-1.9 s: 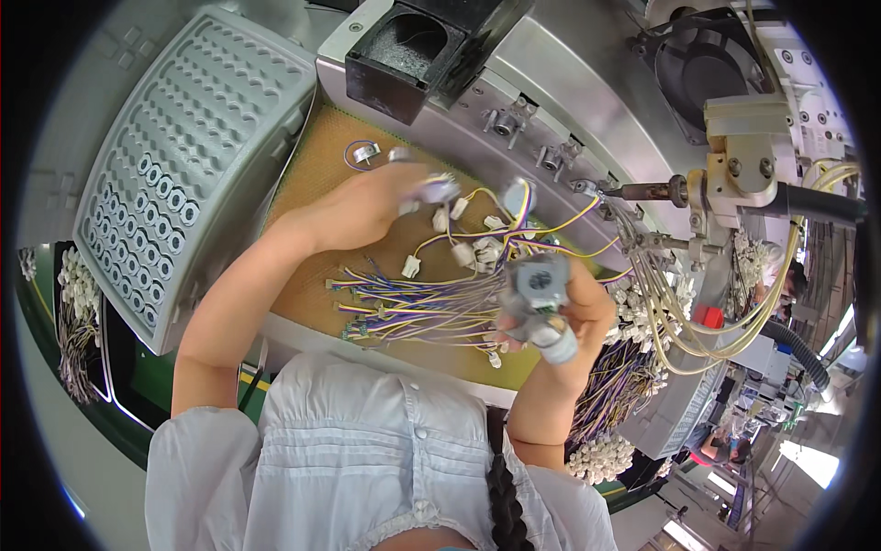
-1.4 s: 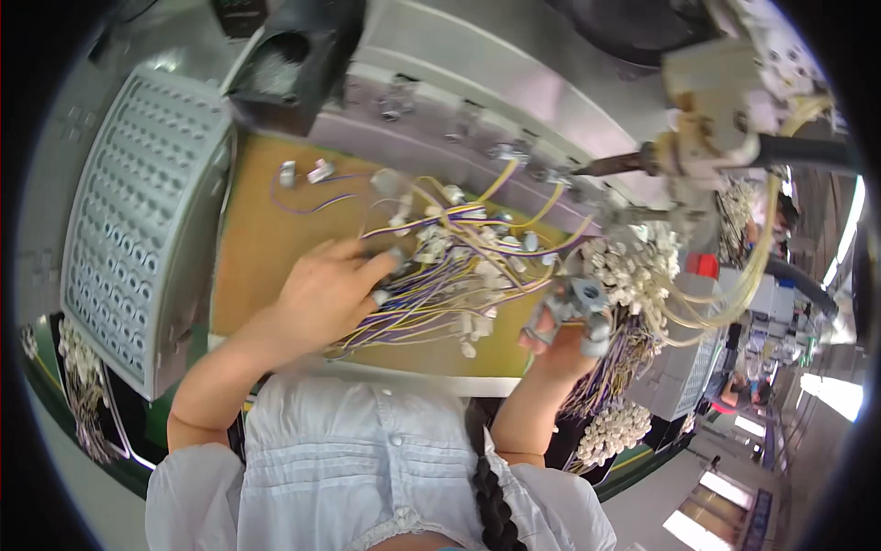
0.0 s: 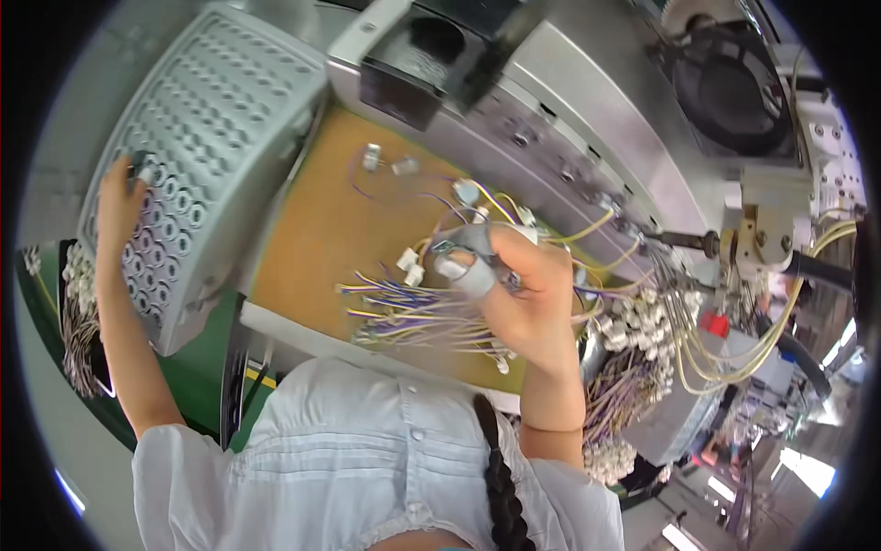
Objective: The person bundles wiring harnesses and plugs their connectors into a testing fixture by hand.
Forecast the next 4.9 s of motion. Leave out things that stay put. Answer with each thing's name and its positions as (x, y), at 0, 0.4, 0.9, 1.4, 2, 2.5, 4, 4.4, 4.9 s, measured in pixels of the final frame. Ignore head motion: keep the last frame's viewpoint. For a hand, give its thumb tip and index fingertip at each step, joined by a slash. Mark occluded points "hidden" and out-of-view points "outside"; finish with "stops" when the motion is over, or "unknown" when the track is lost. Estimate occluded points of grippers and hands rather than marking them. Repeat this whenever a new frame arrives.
small round metal motor: (142, 165) (422, 249) (454, 278) (496, 248) (535, 158) (543, 140) stops
small round metal motor: hidden hidden hidden hidden hidden hidden (480, 252) (498, 279) (524, 278)
yellow and purple wire harness: (461, 262) (466, 269) (474, 293) (499, 288) (510, 195) (518, 177) stops
yellow and purple wire harness: hidden hidden hidden hidden (432, 266) (428, 260) (501, 274) (517, 303) (541, 311)
left hand: (143, 165)/(140, 137) (404, 273)/(420, 213) (417, 276)/(451, 250) (457, 255)/(474, 217) (377, 273)/(401, 250) (373, 243)/(389, 222) (450, 265)/(473, 223) (445, 263)/(481, 245) (478, 271)/(514, 250)
right hand: (464, 254)/(466, 243) (456, 284)/(463, 278) (470, 298)/(479, 294) (492, 267)/(477, 256) (543, 167)/(500, 161) (444, 285)/(460, 240) (494, 284)/(508, 278) (504, 292)/(500, 287) (525, 292)/(509, 272)

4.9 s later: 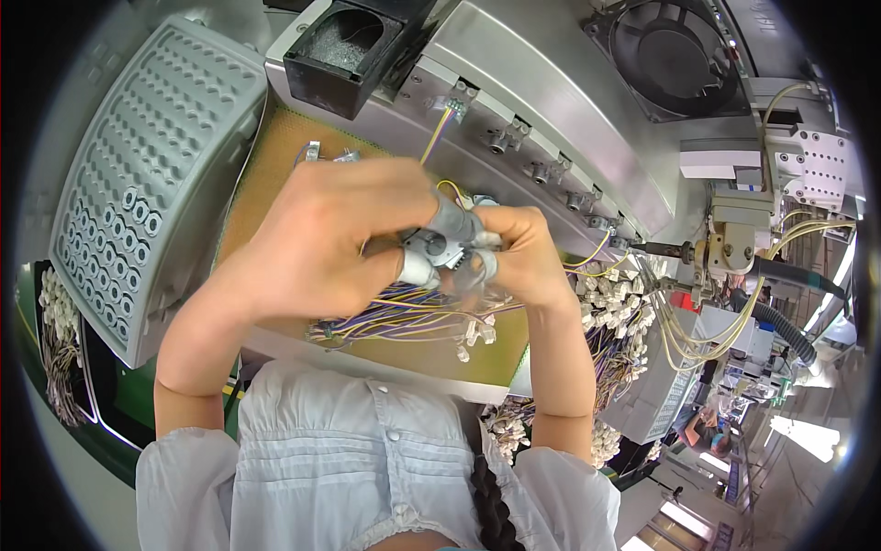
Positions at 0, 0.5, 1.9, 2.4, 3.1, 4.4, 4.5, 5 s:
small round metal motor: (440, 248) (503, 198) (497, 139) stops
small round metal motor: hidden hidden (105, 215) (305, 220) (416, 263) (546, 168) stops
yellow and purple wire harness: (465, 280) (492, 241) (472, 184) stops
yellow and purple wire harness: hidden (427, 277) (450, 242) (415, 239) (443, 283) (513, 203) stops
yellow and purple wire harness: hidden hidden hidden hidden hidden (414, 285) (426, 273) (470, 285)
left hand: (394, 249)/(426, 220) (400, 305)/(410, 281) (94, 231)/(96, 205) (263, 243)/(247, 170) (361, 254)/(399, 233) (336, 281)/(338, 254) (250, 235)/(242, 197) (120, 223)/(102, 183)
right hand: (448, 263)/(432, 246) (516, 204)/(471, 202) (421, 265)/(422, 252) (398, 252)/(407, 245) (430, 271)/(423, 267) (424, 297)/(429, 267) (422, 288)/(427, 269) (463, 279)/(454, 268)

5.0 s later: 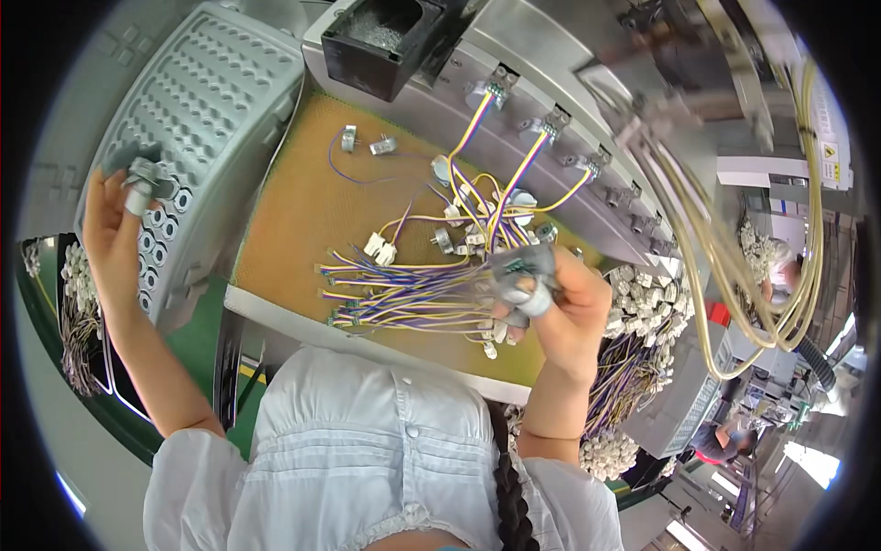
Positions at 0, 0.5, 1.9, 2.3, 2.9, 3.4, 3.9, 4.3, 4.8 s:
small round metal motor: (151, 176) (463, 288) (602, 213) (618, 201) stops
small round metal motor: hidden hidden hidden hidden (158, 199) (439, 274) (469, 294) (503, 303) (562, 276)
yellow and purple wire harness: (507, 282) (476, 308) (584, 252) hidden hidden hidden hidden hidden hidden
yellow and purple wire harness: hidden hidden (448, 271) (376, 240) (495, 271) (478, 293) (486, 311) (517, 324) (545, 306)
left hand: (152, 200)/(135, 160) (427, 297)/(450, 253) (388, 273)/(413, 245) (317, 243)/(326, 224) (145, 217)/(136, 184) (416, 294)/(431, 243) (419, 291)/(451, 261) (436, 285)/(464, 272) (332, 250)/(349, 234)
right hand: (500, 276)/(492, 264) (468, 311)/(475, 299) (614, 230)/(586, 216) (597, 265)/(592, 238) (506, 279)/(504, 261) (464, 309)/(469, 296) (475, 310)/(483, 310) (488, 304)/(486, 303) (560, 287)/(534, 267)

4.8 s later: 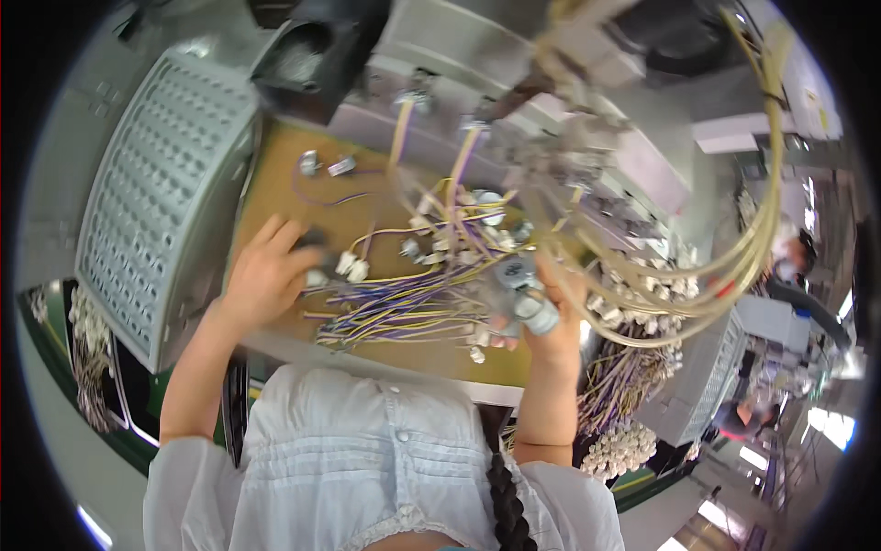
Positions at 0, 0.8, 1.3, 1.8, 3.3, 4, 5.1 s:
small round metal motor: (412, 102) (412, 102) (412, 102) (412, 102) (412, 102) (365, 155) hidden
small round metal motor: (515, 273) (611, 206) stops
small round metal motor: hidden hidden hidden (79, 253) (552, 305) hidden hidden
yellow and purple wire harness: (396, 152) (396, 152) (396, 152) (396, 152) (396, 152) (412, 189) hidden
yellow and purple wire harness: (502, 306) (591, 241) stops
yellow and purple wire harness: (351, 287) (364, 289) (360, 271) (385, 273) (530, 331) hidden hidden
left hand: (303, 270)/(316, 253) (316, 289)/(308, 268) (85, 274)/(80, 252) (77, 267)/(69, 251) (400, 260)/(427, 237) (320, 213)/(347, 188) (174, 242)/(161, 204)
right hand: (521, 284)/(498, 265) (506, 305)/(521, 253) (364, 269)/(383, 263) (387, 280)/(389, 267) (560, 313)/(539, 290) (629, 257)/(609, 241) (380, 266)/(366, 231)

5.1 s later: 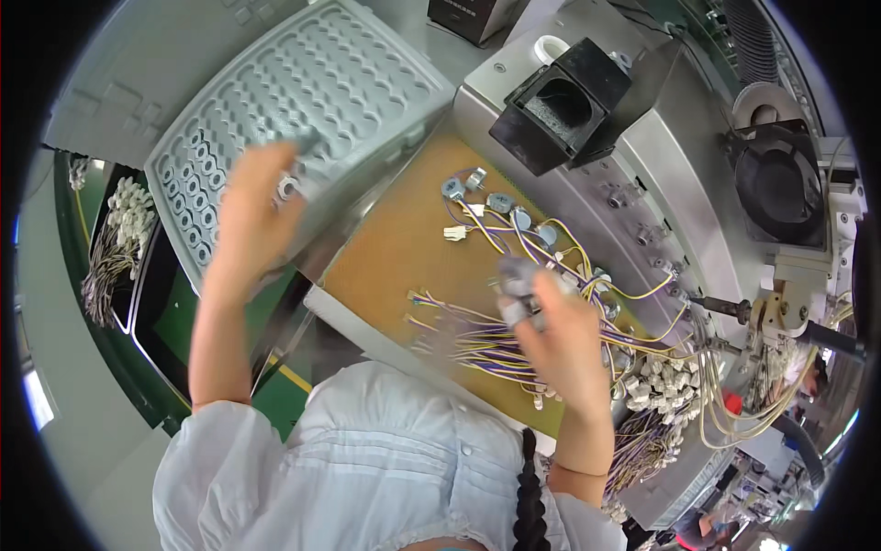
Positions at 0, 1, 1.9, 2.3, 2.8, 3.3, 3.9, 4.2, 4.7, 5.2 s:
small round metal motor: (289, 179) (530, 306) (544, 313) (559, 335) (595, 288) (588, 274) (604, 259) (605, 229) (605, 197) (620, 190)
yellow and purple wire harness: (512, 292) (535, 332) (554, 341) (566, 357) (577, 319) (558, 301) (574, 290) (580, 261) (576, 231) (583, 223)
yellow and purple wire harness: hidden hidden hidden hidden (501, 319) (426, 282) (433, 280) (478, 322) (506, 311) (544, 276)
left hand: (291, 194)/(295, 148) (510, 324)/(528, 273) (504, 317)/(537, 293) (511, 314)/(540, 308) (471, 303)/(493, 289) (421, 288)/(427, 279) (387, 269)/(385, 252) (437, 303)/(449, 295) (476, 308)/(491, 283) (488, 277)/(512, 252)
right hand: (513, 304)/(516, 270) (533, 337)/(536, 327) (554, 338)/(552, 340) (556, 338)/(548, 333) (569, 301)/(569, 284) (547, 293)/(564, 277) (570, 270)/(569, 257) (602, 234)/(570, 224) (606, 207)/(571, 196) (605, 272)/(597, 231)

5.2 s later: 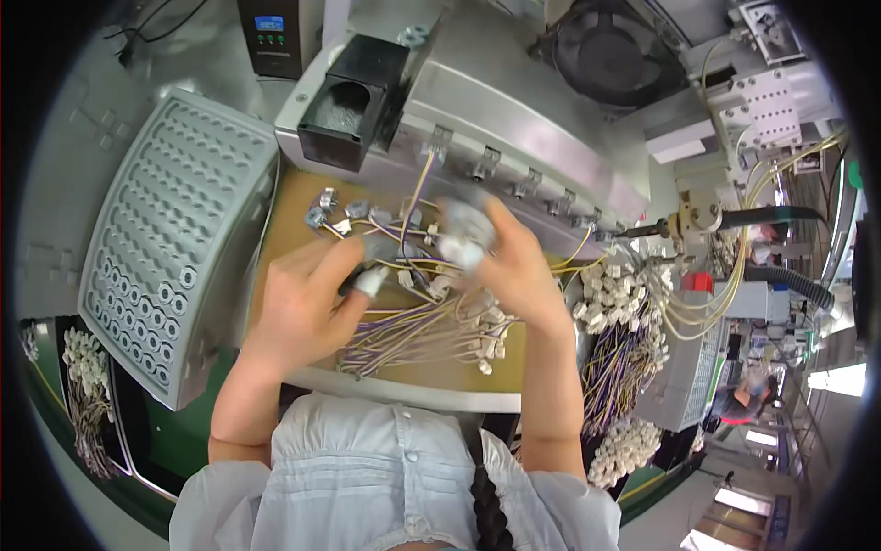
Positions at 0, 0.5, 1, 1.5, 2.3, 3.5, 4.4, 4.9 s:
small round metal motor: hidden (141, 290) (361, 289) (420, 311) (497, 225) (489, 176) stops
small round metal motor: hidden hidden hidden hidden hidden (126, 301) (354, 307) (428, 302)
yellow and purple wire harness: (413, 262) (511, 277) (421, 297) (440, 323) (492, 258) (466, 217) stops
yellow and purple wire harness: hidden hidden hidden hidden (397, 323) (441, 281) (431, 297) (450, 313)
left hand: (363, 283)/(369, 254) (146, 309)/(142, 282) (353, 305)/(360, 264) (383, 317)/(405, 288) (347, 347)/(355, 330) (119, 315)/(119, 286) (348, 318)/(351, 273) (398, 313)/(415, 280)
right hand: (458, 233)/(445, 200) (513, 264)/(501, 250) (413, 307)/(419, 301) (438, 324)/(447, 318) (507, 229)/(469, 228) (445, 297)/(444, 279) (430, 306)/(427, 299) (449, 321)/(453, 316)

